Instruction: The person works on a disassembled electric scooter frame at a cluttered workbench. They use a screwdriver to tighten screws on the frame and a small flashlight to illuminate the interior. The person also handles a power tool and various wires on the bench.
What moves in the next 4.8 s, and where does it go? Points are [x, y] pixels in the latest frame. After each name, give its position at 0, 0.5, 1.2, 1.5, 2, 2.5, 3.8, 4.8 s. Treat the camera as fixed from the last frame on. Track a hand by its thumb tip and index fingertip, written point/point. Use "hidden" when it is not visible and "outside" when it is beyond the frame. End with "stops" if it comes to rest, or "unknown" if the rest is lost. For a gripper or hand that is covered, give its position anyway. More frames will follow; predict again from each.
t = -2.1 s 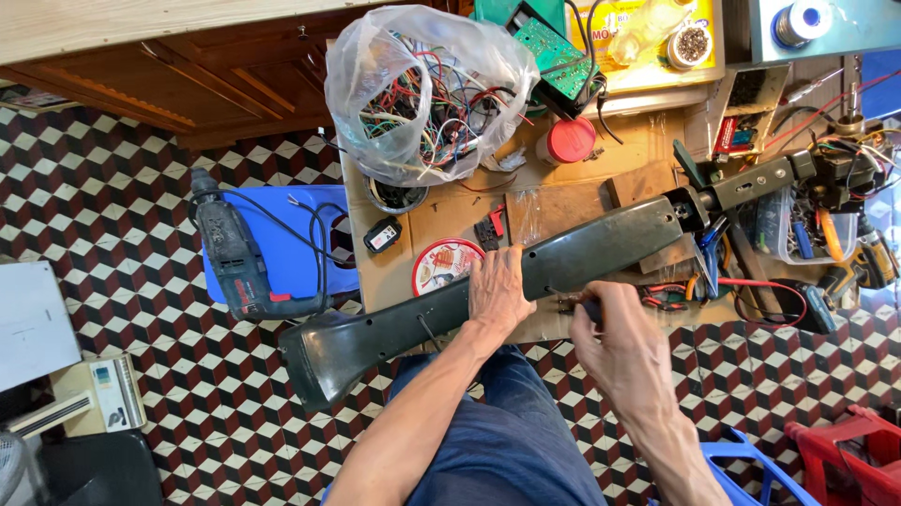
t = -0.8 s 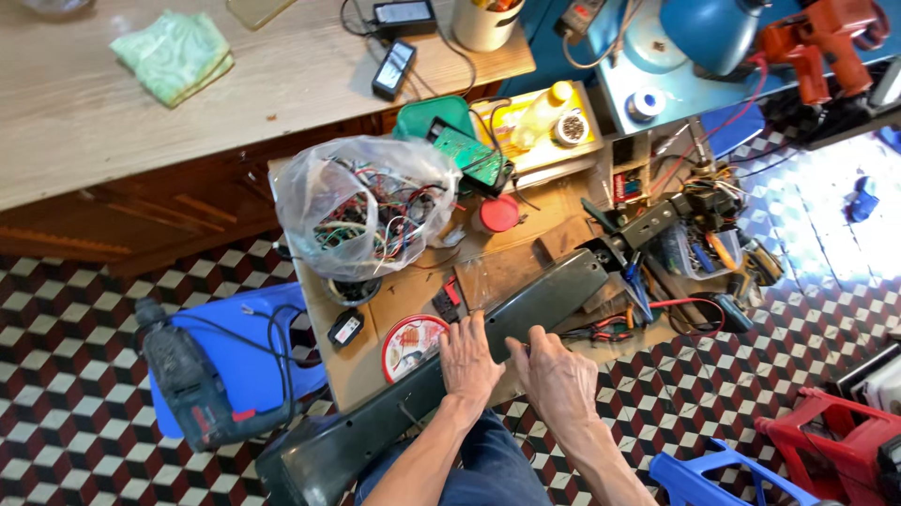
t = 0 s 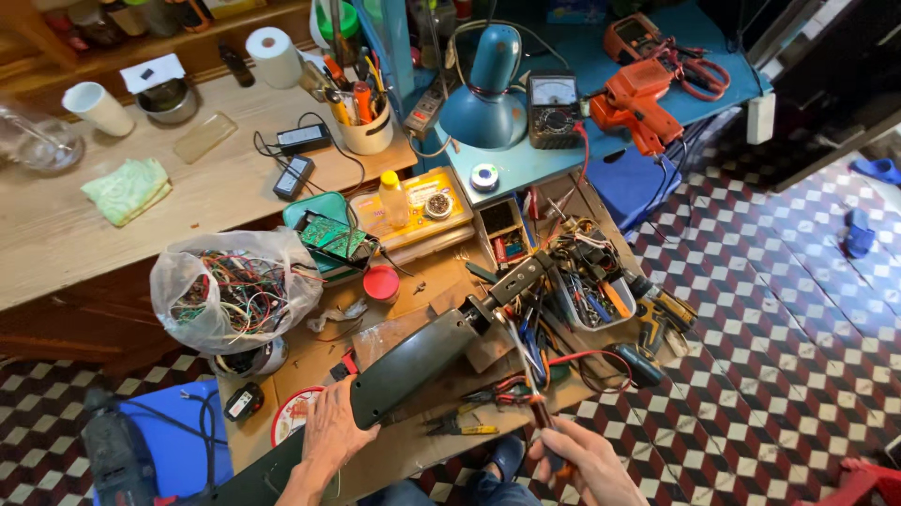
small black flashlight with white label: [244, 403] [244, 403] [241, 416] [287, 435] [337, 458] [345, 466] [344, 466] [330, 467]
long screwdriver with orange and black handle: [541, 412] [521, 391] [546, 381] [513, 369] [442, 403] [428, 423] [419, 424] [418, 427]
left hand: [378, 427]/[347, 373] [336, 388]/[340, 405] [263, 418]/[236, 407] [317, 433]/[286, 429] [375, 460]/[335, 448] [385, 470]/[348, 456] [389, 470]/[351, 453] [379, 473]/[337, 456]
right hand: [547, 424]/[538, 435] [519, 405]/[513, 414] [538, 399]/[536, 399] [512, 394]/[507, 388] [455, 429]/[456, 406] [442, 449]/[445, 423] [429, 449]/[437, 424] [430, 450]/[440, 429]

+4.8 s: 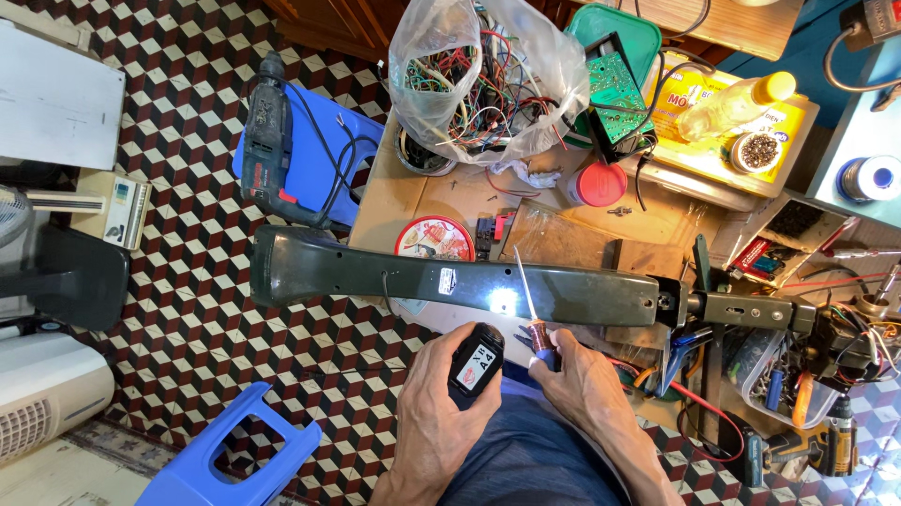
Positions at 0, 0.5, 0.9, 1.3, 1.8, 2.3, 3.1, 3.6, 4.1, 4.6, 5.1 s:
small black flashlight with white label: [476, 364] [477, 364] [481, 357] [718, 393] [825, 413] [815, 421] [849, 425] [834, 424] [828, 418] [843, 412] [851, 413]
long screwdriver with orange and black handle: [538, 330] [537, 331] [552, 328] [723, 470] [880, 496] outside [866, 448] [871, 447] [871, 449] [869, 451] [858, 427]
left hand: [498, 375]/[469, 326] [498, 379]/[469, 327] [500, 369]/[475, 321] [722, 420]/[734, 364] [841, 438]/[832, 384] [823, 443]/[813, 394] [848, 446]/[860, 403] [839, 443]/[837, 400] [834, 438]/[834, 393] [844, 433]/[850, 388] [851, 434]/[860, 391]
right hand: [536, 363]/[556, 349] [534, 364]/[557, 350] [545, 365]/[561, 341] [705, 483]/[700, 463] outside outside [858, 454]/[871, 439] [868, 455]/[873, 439] [867, 456]/[876, 441] [865, 456]/[870, 440] [849, 427]/[863, 413]

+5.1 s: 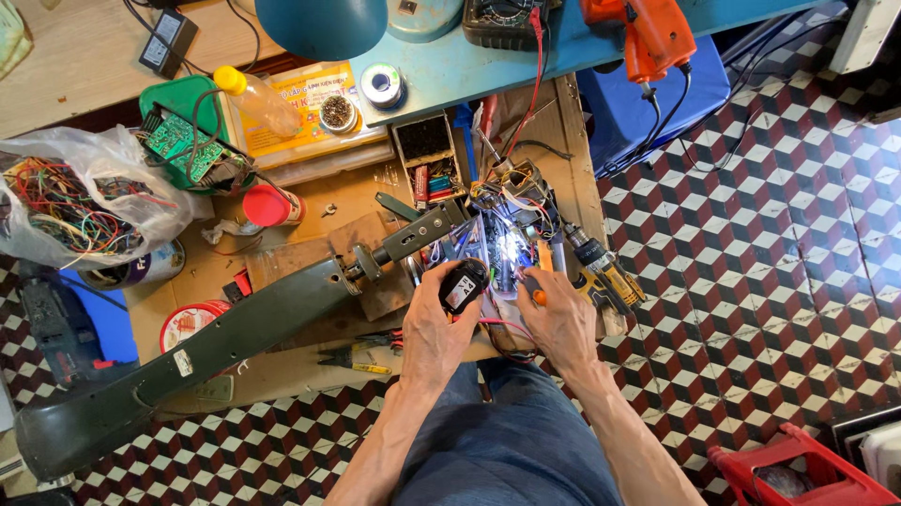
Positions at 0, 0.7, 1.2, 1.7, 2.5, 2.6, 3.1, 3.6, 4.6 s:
small black flashlight with white label: [462, 285] [461, 281] [463, 275] [458, 284] [455, 299] [456, 298] [455, 300] [448, 305] [459, 301]
long screwdriver with orange and black handle: [531, 285] [532, 269] [541, 281] [546, 292] [564, 318] [568, 317] [562, 340] [521, 298] hidden
left hand: [476, 300]/[455, 265] [473, 294]/[449, 261] [479, 287]/[455, 256] [469, 297]/[448, 265] [469, 315]/[446, 283] [469, 313]/[446, 284] [470, 314]/[445, 283] [465, 317]/[437, 286] [472, 314]/[448, 283]
right hand: [522, 290]/[531, 273] [521, 271]/[530, 256] [531, 283]/[539, 272] [542, 296]/[551, 281] [566, 327]/[570, 311] [571, 329]/[573, 314] [571, 357]/[567, 336] [515, 298]/[513, 277] [509, 291]/[510, 284]

